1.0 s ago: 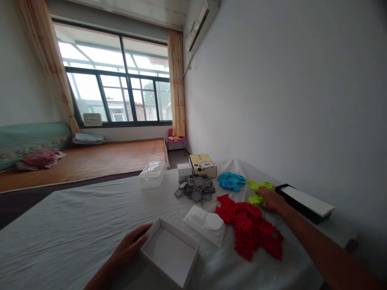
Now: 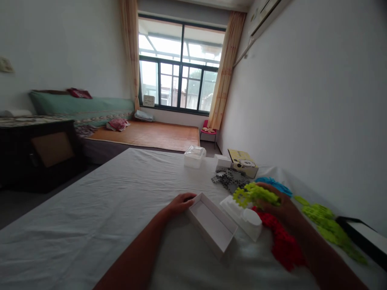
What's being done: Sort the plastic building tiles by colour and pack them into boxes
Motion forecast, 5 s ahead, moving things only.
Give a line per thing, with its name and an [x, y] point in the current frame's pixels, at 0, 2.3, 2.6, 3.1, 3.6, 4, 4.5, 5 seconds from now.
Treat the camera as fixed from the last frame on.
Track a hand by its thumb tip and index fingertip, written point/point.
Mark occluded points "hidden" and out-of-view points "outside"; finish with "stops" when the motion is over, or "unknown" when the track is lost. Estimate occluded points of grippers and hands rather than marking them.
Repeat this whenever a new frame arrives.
bunch of lime green tiles: [255, 196] [210, 217] [210, 217] [210, 217] [210, 217] hidden hidden hidden
bunch of lime green tiles: hidden [307, 205] [303, 210] [307, 210] [266, 194] [210, 215] stops
bunch of lime green tiles: hidden hidden hidden hidden hidden [338, 238] [338, 238] [327, 228]
left hand: [195, 201]/[199, 198] [196, 192]/[200, 194] stops
right hand: [258, 201]/[256, 187] [306, 208]/[308, 197] [308, 219]/[295, 203] [311, 218]/[300, 200] [268, 204]/[260, 186] [220, 225]/[206, 199] [221, 217]/[212, 201] [320, 230]/[334, 227]

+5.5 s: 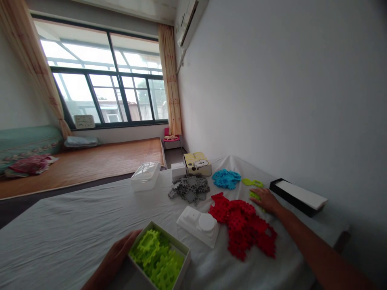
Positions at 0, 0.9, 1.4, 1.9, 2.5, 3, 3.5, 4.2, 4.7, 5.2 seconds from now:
bunch of lime green tiles: [256, 196] [266, 204] [263, 203] [242, 201] [208, 197] [153, 252] stops
bunch of lime green tiles: [253, 183] [253, 183] [253, 183] [253, 183] [253, 183] [253, 183] [253, 183] [249, 182] [250, 183] [273, 211]
left hand: [138, 233]/[147, 231] [138, 234]/[147, 231] [138, 234]/[147, 231] [138, 236]/[148, 231] [135, 238]/[146, 241] [135, 239]/[144, 247] [134, 238]/[146, 242] [137, 233]/[148, 232] stops
right hand: [251, 199]/[250, 191] [263, 208]/[264, 196] [258, 207]/[259, 197] unknown

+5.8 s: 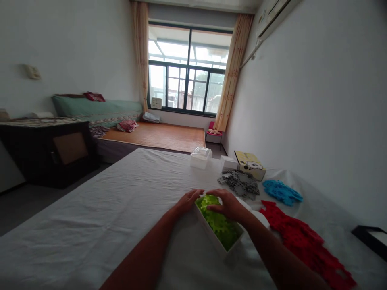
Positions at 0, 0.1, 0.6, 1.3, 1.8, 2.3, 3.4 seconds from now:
white moulded plastic tray: [256, 216] [256, 216] [256, 216] [256, 216] [246, 216] [214, 217] [218, 213]
bunch of lime green tiles: [212, 201] [218, 198] [216, 216] [216, 215] [215, 214] hidden hidden
left hand: [200, 192]/[206, 193] [202, 193]/[208, 194] [211, 208]/[215, 202] [211, 204]/[217, 202] [199, 190]/[206, 190] [198, 187]/[206, 193] [203, 192]/[207, 192]
right hand: [211, 207]/[208, 195] [216, 204]/[215, 194] [226, 213]/[221, 210] [224, 218]/[217, 213] [254, 221]/[249, 207] [224, 226]/[219, 211] [225, 258]/[237, 211]

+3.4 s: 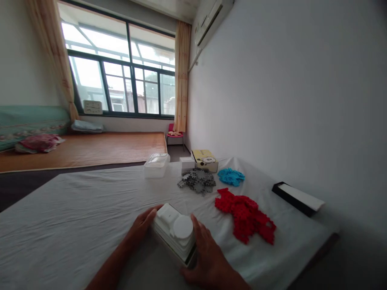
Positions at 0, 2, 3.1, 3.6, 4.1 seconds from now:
white cardboard box: [174, 244] [277, 204] hidden hidden hidden
white moulded plastic tray: [175, 228] [279, 194] hidden hidden hidden
white phone box lid: [187, 162] [187, 162] [184, 166] [181, 167] [180, 169]
left hand: [157, 209]/[164, 206] [158, 209]/[163, 208] [157, 214]/[164, 216] [157, 214]/[164, 215] [154, 211]/[160, 209]
right hand: [187, 274]/[194, 216] [293, 191]/[299, 182] [179, 167]/[184, 163] [180, 167]/[183, 161] [186, 170]/[187, 161]

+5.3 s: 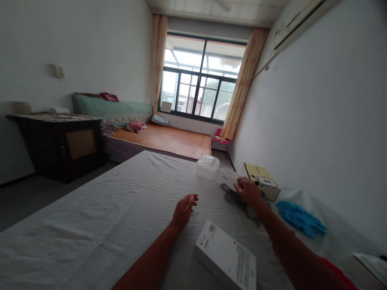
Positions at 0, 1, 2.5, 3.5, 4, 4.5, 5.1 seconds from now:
white phone box base: [233, 180] [234, 218] [232, 235] stops
bunch of blue tiles: [301, 218] [301, 218] [296, 212] [227, 223] [232, 233] stops
blue tile: hidden hidden hidden hidden [254, 222] [259, 225] [232, 222]
left hand: [194, 197]/[198, 197] [199, 197]/[205, 195] [221, 235]/[229, 239] [214, 225]/[217, 208] [213, 224]/[220, 212] [213, 224]/[220, 213] [218, 226]/[225, 216]
right hand: [235, 187]/[237, 186] [218, 230]/[217, 215] [297, 222]/[294, 209] [227, 237]/[222, 203] [250, 227]/[253, 215] [264, 235]/[254, 220] [245, 215]/[238, 208]

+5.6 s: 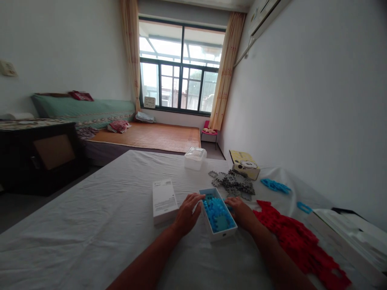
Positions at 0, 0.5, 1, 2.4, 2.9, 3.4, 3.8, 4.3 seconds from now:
small blue tile: [229, 206] [229, 193] [216, 198] hidden hidden hidden hidden hidden
bunch of blue tiles: [276, 186] [276, 186] [276, 186] [273, 181] [275, 184] [267, 182] [273, 186] [227, 192]
right hand: [227, 211]/[222, 205] [227, 199]/[227, 199] [216, 202]/[217, 200] [277, 187]/[276, 183] [288, 191]/[287, 185] [265, 184]/[267, 178] [274, 191]/[271, 183] [229, 203]/[219, 187]

